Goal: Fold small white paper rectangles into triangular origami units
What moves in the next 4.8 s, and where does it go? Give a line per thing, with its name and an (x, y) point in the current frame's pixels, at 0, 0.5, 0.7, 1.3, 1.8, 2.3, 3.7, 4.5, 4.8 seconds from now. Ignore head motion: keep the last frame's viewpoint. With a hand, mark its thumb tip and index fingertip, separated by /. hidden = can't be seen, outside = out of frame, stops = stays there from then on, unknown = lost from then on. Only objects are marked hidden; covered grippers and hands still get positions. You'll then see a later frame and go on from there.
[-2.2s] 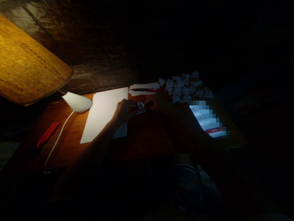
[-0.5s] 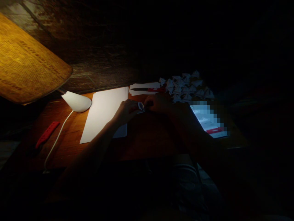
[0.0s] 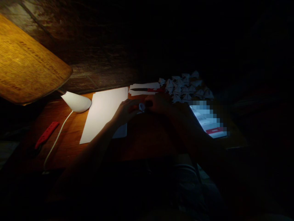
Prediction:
left hand: (138, 111)/(141, 102) (135, 111)/(142, 107) (135, 111)/(142, 108) (141, 111)/(143, 109) (139, 111)/(141, 107) (138, 112)/(142, 107) (138, 112)/(142, 112) stops

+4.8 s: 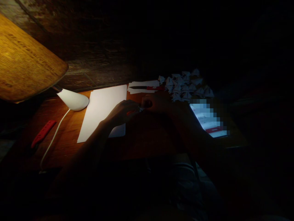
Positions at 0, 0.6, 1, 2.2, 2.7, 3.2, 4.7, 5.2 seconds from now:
small folded white paper: (141, 109) (139, 110) (139, 110) (140, 109) (139, 108) (138, 105) stops
left hand: (137, 112)/(140, 111) (137, 112)/(140, 108) (137, 112)/(140, 110) (139, 110)/(140, 110) (139, 110)/(139, 105) (138, 107)/(136, 102) (136, 105)/(135, 102) (131, 104)/(135, 102)
right hand: (144, 111)/(143, 109) (144, 111)/(142, 110) (145, 111)/(142, 111) (145, 111)/(143, 108) (144, 110)/(143, 105) (142, 108)/(141, 107) (137, 104)/(136, 107) (134, 108)/(136, 109)

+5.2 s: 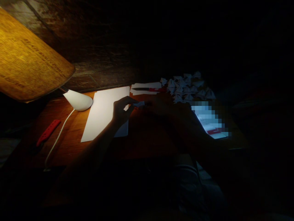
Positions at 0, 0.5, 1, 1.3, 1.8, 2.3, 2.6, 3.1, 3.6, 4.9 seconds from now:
left hand: (134, 104)/(137, 103) (135, 106)/(137, 99) (140, 104)/(138, 102) (138, 103)/(136, 104) (140, 105)/(138, 106) (139, 106)/(136, 107) (138, 105)/(134, 108) (138, 105)/(136, 105) (137, 105)/(134, 107) (139, 106)/(137, 110)

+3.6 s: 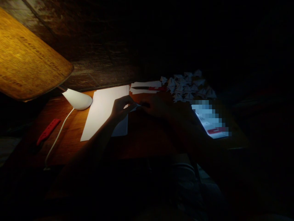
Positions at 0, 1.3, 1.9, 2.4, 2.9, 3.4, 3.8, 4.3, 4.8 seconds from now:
small folded white paper: (136, 106) (138, 104) (139, 105) (140, 101) (138, 102) (138, 103) (139, 104) (139, 108) (139, 103)
left hand: (136, 104)/(134, 107) (138, 106)/(137, 110) (137, 103)/(135, 108) (138, 106)/(134, 102) (135, 104)/(132, 103) (136, 105)/(134, 104) (136, 105)/(133, 105) (142, 106)/(139, 113) (138, 102)/(135, 110)
right hand: (138, 108)/(139, 109) (139, 103)/(142, 107) (138, 99)/(143, 105) (139, 95)/(147, 103) (138, 97)/(144, 103) (139, 99)/(143, 104) (139, 99)/(142, 104) (139, 103)/(141, 106) (136, 100)/(142, 105)

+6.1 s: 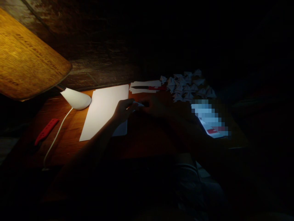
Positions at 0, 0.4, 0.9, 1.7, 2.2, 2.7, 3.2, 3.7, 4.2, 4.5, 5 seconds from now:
small folded white paper: (139, 105) (137, 107) (135, 108) (134, 106) (133, 107) (133, 104) (134, 100) (136, 101) (138, 106) (139, 105) (140, 103)
left hand: (139, 103)/(136, 109) (140, 103)/(131, 111) (139, 101)/(136, 110) (136, 101)/(134, 105) (135, 101)/(132, 105) (133, 97)/(127, 104) (139, 103)/(134, 106) (139, 102)/(135, 108) (141, 108)/(137, 113) (142, 105)/(138, 109) (138, 104)/(135, 107)
right hand: (135, 108)/(138, 110) (135, 111)/(138, 111) (135, 105)/(141, 108) (135, 102)/(142, 105) (136, 103)/(143, 106) (137, 101)/(143, 105) (138, 99)/(142, 102) (138, 98)/(141, 102) (136, 102)/(140, 106) (137, 100)/(142, 104) (137, 98)/(141, 102)

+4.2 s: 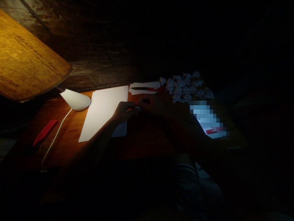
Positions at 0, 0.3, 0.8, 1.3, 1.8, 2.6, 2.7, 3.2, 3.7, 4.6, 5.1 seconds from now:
small folded white paper: (137, 107) (139, 106) (139, 104) (139, 100) (140, 99) (137, 99) (137, 100) (134, 101) (134, 101) (137, 101) (137, 104)
left hand: (141, 109)/(136, 115) (141, 107)/(138, 110) (137, 105)/(134, 108) (136, 103)/(134, 102) (133, 101)/(132, 103) (130, 98)/(130, 98) (133, 99)/(130, 99) (132, 103)/(129, 95) (133, 102)/(129, 95) (133, 105)/(130, 104) (140, 108)/(136, 103)
right hand: (136, 104)/(140, 107) (136, 101)/(141, 105) (137, 99)/(140, 103) (136, 100)/(140, 102) (141, 98)/(143, 101) (136, 101)/(143, 103) (136, 102)/(141, 102) (138, 98)/(140, 103) (138, 99)/(138, 101) (139, 104)/(138, 95) (140, 105)/(133, 97)

